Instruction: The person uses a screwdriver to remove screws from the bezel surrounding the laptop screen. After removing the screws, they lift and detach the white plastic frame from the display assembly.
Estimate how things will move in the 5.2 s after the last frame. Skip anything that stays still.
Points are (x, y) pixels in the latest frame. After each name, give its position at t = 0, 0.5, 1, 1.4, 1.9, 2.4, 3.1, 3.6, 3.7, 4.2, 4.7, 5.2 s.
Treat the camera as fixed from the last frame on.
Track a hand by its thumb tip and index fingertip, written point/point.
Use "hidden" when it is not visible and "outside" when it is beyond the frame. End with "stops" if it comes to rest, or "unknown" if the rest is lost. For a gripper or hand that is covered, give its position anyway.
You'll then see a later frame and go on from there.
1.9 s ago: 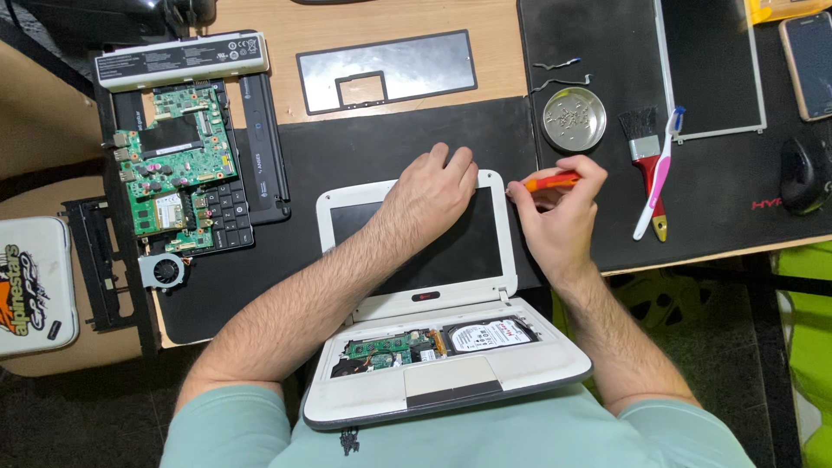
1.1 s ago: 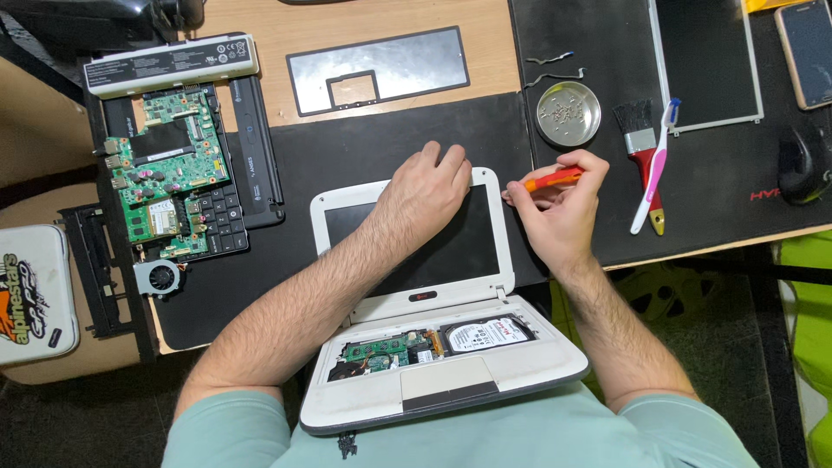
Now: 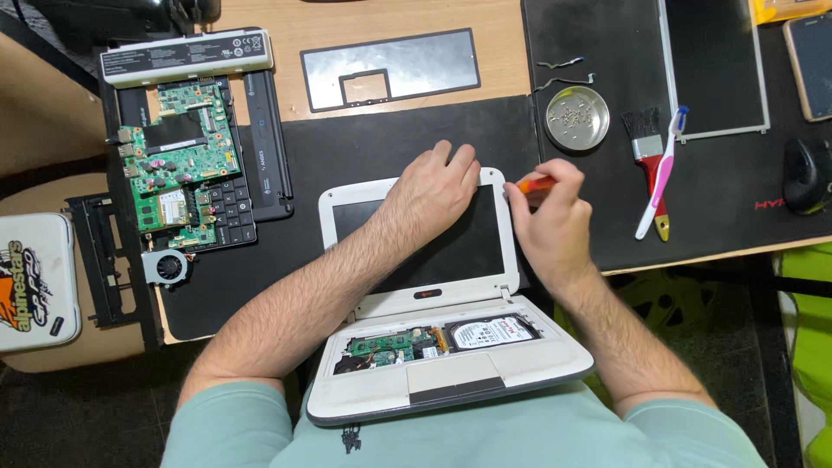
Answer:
red and orange screwdriver: (532, 186) (557, 169) (548, 170) (520, 176) (541, 165) (555, 168) (557, 167) (547, 175) (538, 177) (555, 169) (561, 205) (540, 214)
left hand: (479, 175)/(462, 174) (477, 180)/(480, 171) (479, 188)/(488, 173) (485, 190)/(491, 174) (485, 184)/(489, 171) (477, 184)/(482, 170) (486, 172)/(484, 171) (480, 182)/(493, 169) (480, 185)/(494, 169) (482, 188)/(497, 170) stops
right hand: (511, 185)/(545, 170) (525, 172)/(575, 144) (518, 172)/(564, 153) (507, 179)/(529, 166) (519, 170)/(559, 149) (524, 177)/(580, 134) (522, 176)/(570, 149) (520, 179)/(563, 158) (519, 182)/(550, 163) (525, 179)/(566, 151) (526, 212)/(576, 179) (523, 222)/(549, 201)

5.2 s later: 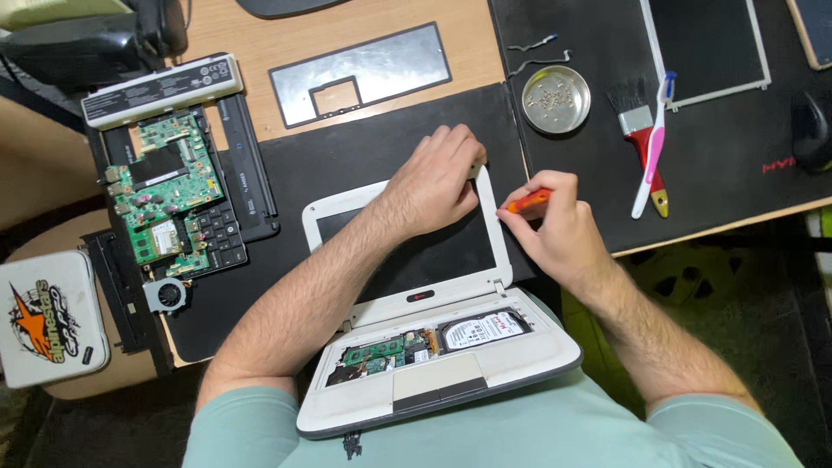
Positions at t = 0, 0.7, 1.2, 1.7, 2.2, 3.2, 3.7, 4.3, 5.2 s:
red and orange screwdriver: (525, 203) (540, 216) (568, 183) (508, 62) (452, 103) (449, 113) (437, 122) (439, 119) (448, 115)
left hand: (464, 187)/(477, 163) (464, 182)/(476, 161) (476, 191)/(478, 167) (500, 199)/(491, 165) (514, 214)/(510, 192) (511, 213)/(520, 181) (511, 213)/(513, 188) (511, 212)/(514, 184) (515, 212)/(519, 180)
right hand: (509, 212)/(532, 189) (512, 225)/(552, 197) (530, 189)/(591, 145) (479, 87)/(508, 11) (444, 115)/(443, 89) (440, 124)/(439, 104) (429, 141)/(431, 121) (427, 138)/(429, 117) (433, 136)/(433, 113)

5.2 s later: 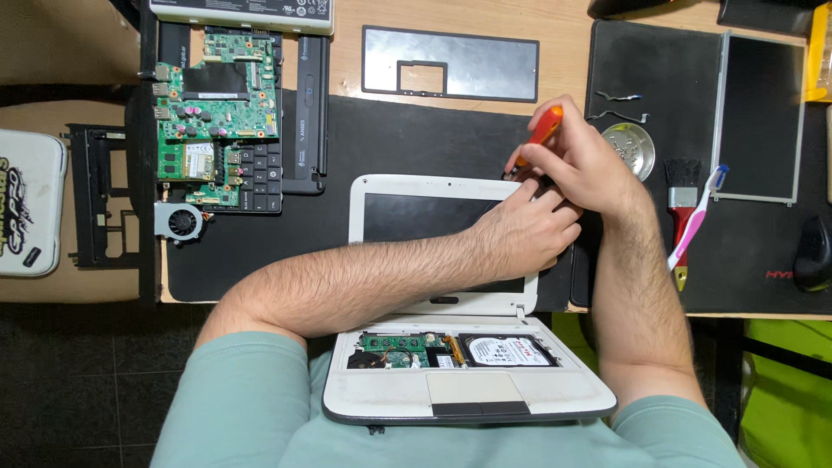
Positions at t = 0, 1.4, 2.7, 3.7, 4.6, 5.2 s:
red and orange screwdriver: (536, 137) (522, 144) (532, 136) (510, 123) (446, 134) (445, 139)
left hand: (555, 247)/(571, 218) (552, 246)/(573, 219) (553, 248)/(571, 219) (562, 247)/(563, 193) (555, 245)/(541, 179) (555, 246)/(537, 190)
right hand: (513, 151)/(520, 130) (500, 164)/(513, 142) (519, 142)/(521, 122) (496, 137)/(510, 113) (430, 152)/(444, 130) (429, 163)/(441, 137)

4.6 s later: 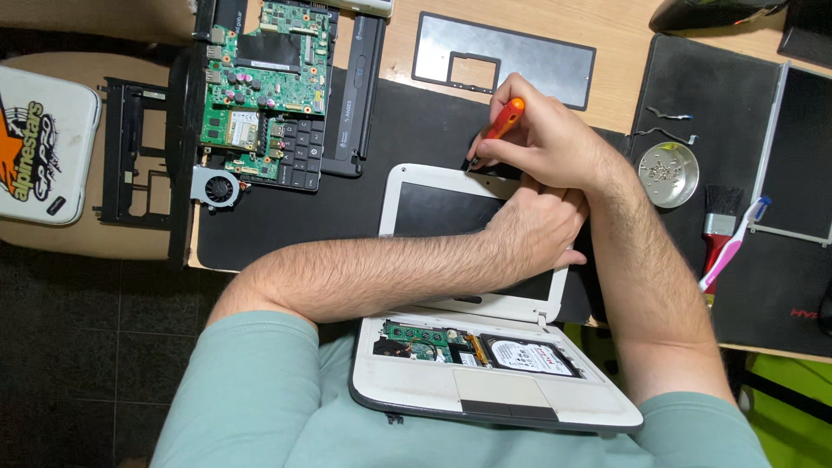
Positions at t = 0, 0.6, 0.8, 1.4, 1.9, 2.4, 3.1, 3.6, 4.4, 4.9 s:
red and orange screwdriver: (497, 130) (495, 135) (488, 148) (539, 96) (463, 108) (428, 114) (414, 113) (416, 110) (554, 136) (556, 131)
left hand: (585, 256)/(580, 187) (583, 257)/(573, 198) (583, 255)/(575, 204) (571, 243)/(540, 187) (540, 242)/(514, 167) (537, 244)/(515, 171) (537, 243)/(516, 181) (529, 238)/(518, 180) (500, 166)/(497, 158) (500, 162)/(499, 159)
right hand: (478, 146)/(496, 125) (475, 157)/(491, 132) (478, 170)/(486, 144) (514, 110)/(541, 83) (451, 128)/(459, 85) (414, 133)/(426, 101) (406, 149)/(407, 107) (406, 153)/(405, 99) (510, 155)/(561, 119) (509, 152)/(560, 114)

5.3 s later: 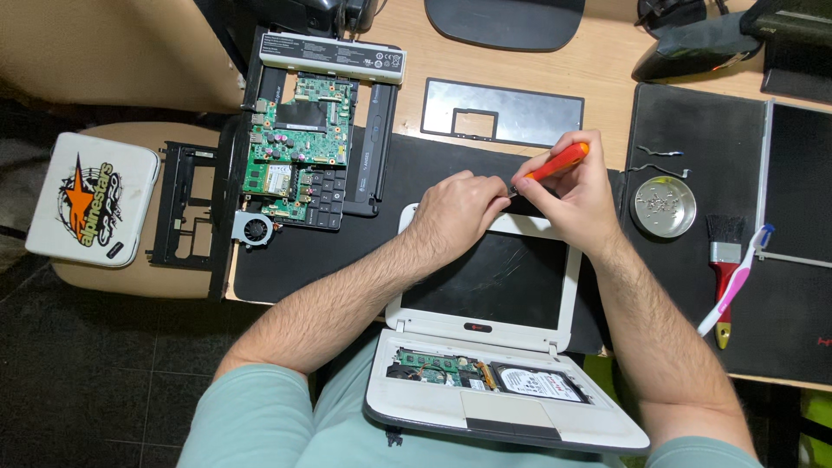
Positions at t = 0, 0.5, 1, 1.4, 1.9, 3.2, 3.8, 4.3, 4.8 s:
red and orange screwdriver: (551, 166) (555, 166) (549, 171) (546, 170) (549, 151) (394, 161) (397, 180) (398, 165) (410, 141)
left hand: (503, 197)/(501, 197) (504, 200)/(500, 200) (503, 200)/(501, 201) (505, 198)/(500, 201) (510, 204)/(496, 199) (542, 280)/(511, 214) (542, 276)/(506, 246) (529, 274)/(515, 220) (536, 267)/(499, 205)
right hand: (517, 183)/(555, 152) (520, 182)/(558, 151) (523, 198)/(551, 150) (520, 191)/(546, 151) (520, 177)/(571, 111) (394, 196)/(382, 137) (401, 203)/(385, 164) (393, 202)/(385, 148) (403, 174)/(393, 113)

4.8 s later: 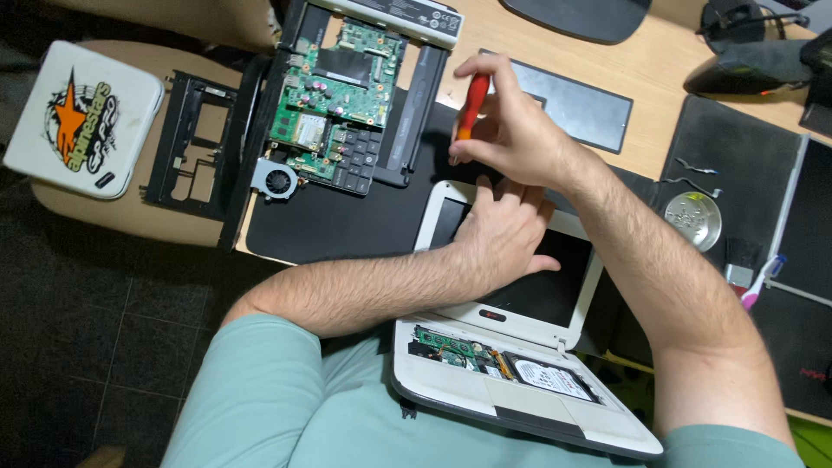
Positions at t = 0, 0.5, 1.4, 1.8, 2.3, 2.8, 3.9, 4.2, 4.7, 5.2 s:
red and orange screwdriver: (469, 114) (419, 156) (416, 177) (459, 121) (606, 186) (468, 209) (583, 204) (677, 293) (633, 311) (437, 233)
left hand: (561, 264)/(534, 196) (558, 263)/(530, 215) (555, 260)/(527, 219) (550, 244)/(511, 181) (512, 208)/(473, 181) (464, 163)/(466, 175) (520, 194)/(486, 196) (526, 216)/(506, 199) (492, 192)/(471, 192) (462, 154)/(462, 172)
right hand: (454, 149)/(458, 81) (427, 187)/(399, 136) (425, 196)/(400, 163) (443, 163)/(438, 81) (567, 210)/(628, 137) (456, 227)/(461, 171) (552, 219)/(576, 191) (646, 288)/(686, 282) (608, 312)/(633, 302) (423, 259)/(435, 232)

